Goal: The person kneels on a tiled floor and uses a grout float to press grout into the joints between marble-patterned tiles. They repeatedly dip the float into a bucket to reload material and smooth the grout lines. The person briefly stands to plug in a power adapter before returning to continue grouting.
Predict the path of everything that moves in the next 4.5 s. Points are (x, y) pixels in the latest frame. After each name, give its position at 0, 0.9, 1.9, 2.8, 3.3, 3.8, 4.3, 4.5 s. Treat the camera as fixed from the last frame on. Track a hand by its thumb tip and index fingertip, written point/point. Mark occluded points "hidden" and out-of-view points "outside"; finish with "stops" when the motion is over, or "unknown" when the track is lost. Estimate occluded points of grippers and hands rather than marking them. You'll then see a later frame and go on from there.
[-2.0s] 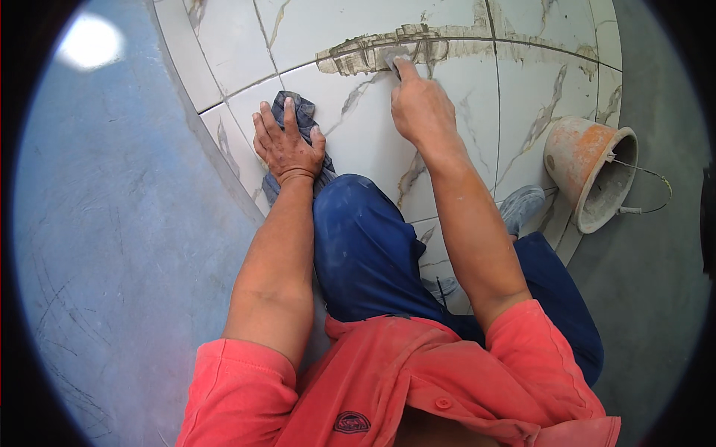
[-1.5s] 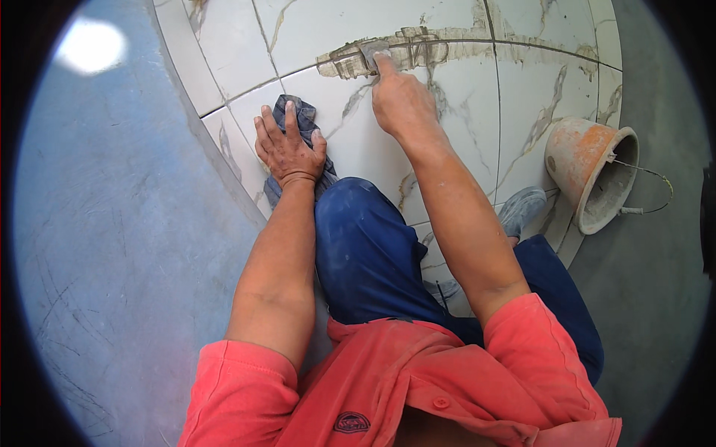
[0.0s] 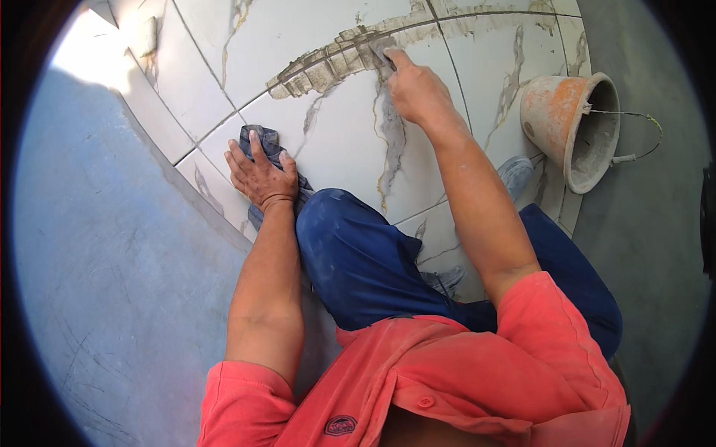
small flat grout scraper: (383, 54) (570, 113) (461, 102) (279, 105) (263, 97) (258, 111) (254, 112) (253, 106)
right hand: (402, 84)/(393, 59) (564, 116)/(565, 105) (511, 132)/(478, 106) (291, 136)/(284, 102) (273, 130)/(272, 101) (262, 139)/(267, 107) (259, 141)/(262, 111) (260, 140)/(261, 109)

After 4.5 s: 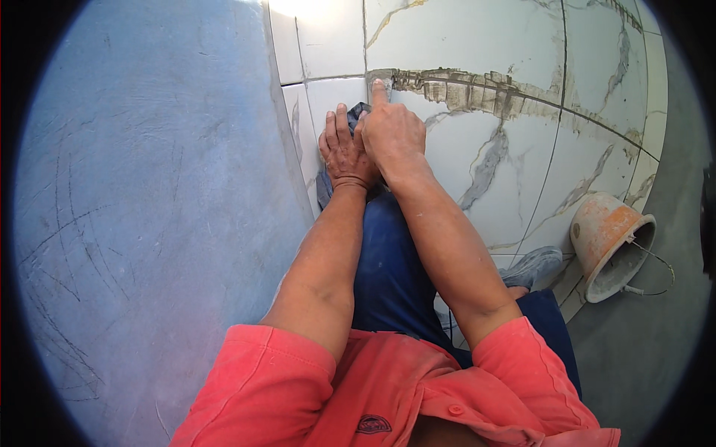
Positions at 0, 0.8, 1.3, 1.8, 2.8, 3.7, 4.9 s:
small flat grout scraper: (379, 83) (400, 98) (416, 94) (433, 93) (495, 97) (475, 118) (442, 86)
left hand: (373, 139)/(364, 112) (371, 148)/(360, 115) (372, 147)/(360, 115) (371, 147)/(360, 114) (366, 146)/(356, 113) (358, 146)/(348, 115) (369, 146)/(359, 114)
right hand: (370, 116)/(382, 89) (402, 138)/(408, 103) (417, 131)/(421, 99) (431, 128)/(434, 99) (489, 130)/(493, 107) (474, 141)/(478, 116) (442, 120)/(444, 98)

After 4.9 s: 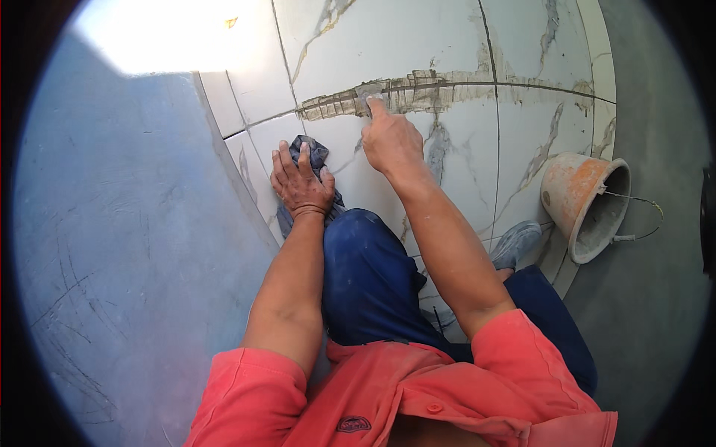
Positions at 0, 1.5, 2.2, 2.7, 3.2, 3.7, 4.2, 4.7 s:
small flat grout scraper: (370, 99) (299, 100) (319, 92) (299, 100) (478, 114) (592, 231) hidden hidden
left hand: (321, 173)/(304, 145) (328, 175)/(309, 146) (330, 173)/(311, 144) (328, 175)/(309, 146) (314, 174)/(295, 147) (282, 245)/(263, 217) outside/(350, 431) outside
right hand: (376, 131)/(376, 109) (333, 98)/(303, 99) (344, 90)/(316, 93) (341, 96)/(315, 97) (481, 156)/(489, 121) (599, 258)/(595, 241) (443, 431)/(439, 430) (394, 443)/(392, 439)

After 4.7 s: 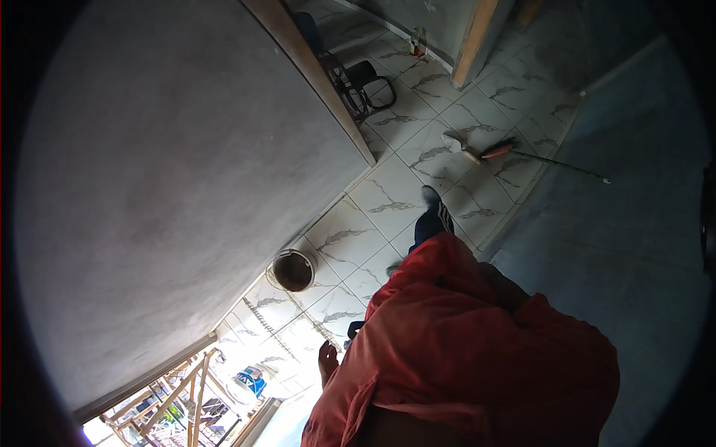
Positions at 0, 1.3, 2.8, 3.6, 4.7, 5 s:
black portable speaker: hidden (266, 65) (266, 65) (266, 68) (256, 42) (262, 47)
left hand: (331, 341)/(328, 336) (288, 160)/(286, 198) (252, 35)/(254, 42) (266, 65)/(268, 75) (268, 39)/(260, 49) (272, 43)/(264, 52)
right hand: (483, 278)/(485, 277) (445, 14)/(440, 13) outside outside/(294, 3) (257, 40)/(250, 40) (262, 44)/(255, 44)

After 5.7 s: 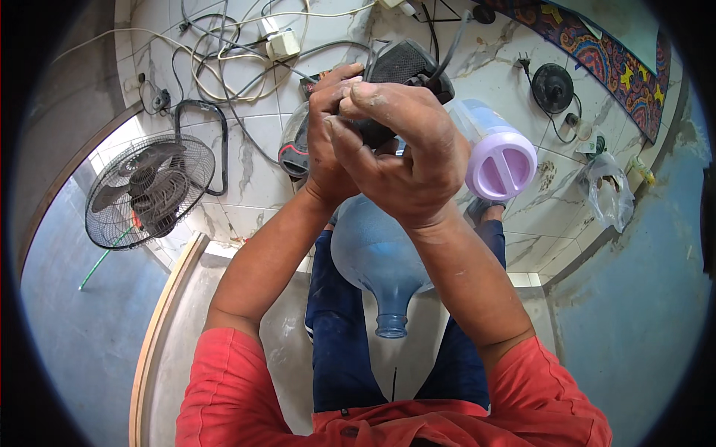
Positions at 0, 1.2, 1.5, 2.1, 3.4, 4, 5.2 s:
black portable speaker: (401, 85) (396, 65) (424, 64) (430, 79) (426, 67) (419, 67) (414, 67)
left hand: (403, 137)/(365, 87) (408, 112)/(356, 65) (306, 45)/(298, 38) (271, 28)/(254, 35) stops
right hand: (331, 118)/(365, 86) (370, 91)/(446, 56) (402, 79)/(454, 54) (402, 101)/(460, 61) (395, 86)/(461, 43) (387, 92)/(461, 37) (384, 91)/(453, 42)

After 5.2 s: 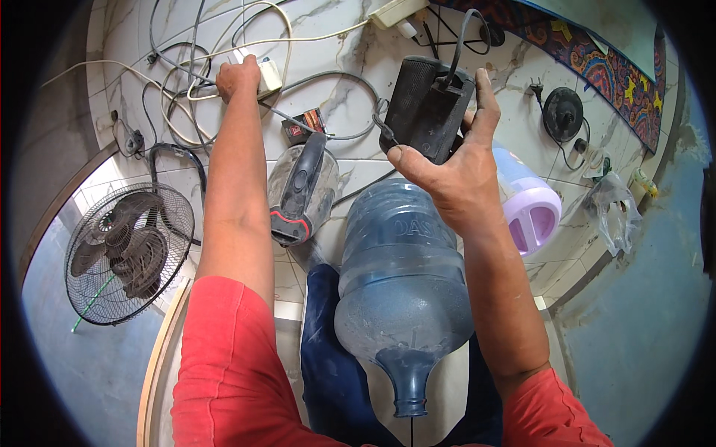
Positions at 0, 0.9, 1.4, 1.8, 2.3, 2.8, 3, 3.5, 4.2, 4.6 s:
black portable speaker: (426, 111) (427, 111) (433, 99) (432, 91) (421, 105) (410, 111) (412, 109) (417, 107) (416, 113) (416, 113)
white power adapter: (238, 56) (246, 56) (248, 58) (247, 58) (242, 60) (241, 56) (239, 53) (214, 38) (283, 36) (305, 44)
left hand: (250, 58)/(230, 71) (267, 53)/(229, 52) (268, 59)/(229, 55) (267, 59)/(227, 56) (258, 55)/(226, 57) (256, 59)/(239, 72) (252, 54)/(231, 67) (226, 32)/(205, 46) (297, 35)/(290, 43) (316, 51)/(307, 61)
right hand: (396, 153)/(479, 79) (393, 155)/(479, 72) (398, 145)/(485, 64) (396, 140)/(485, 55) (392, 139)/(470, 76) (383, 131)/(440, 99) (386, 125)/(443, 98) (394, 122)/(447, 101) (435, 43)/(447, 38) (417, 4)/outside

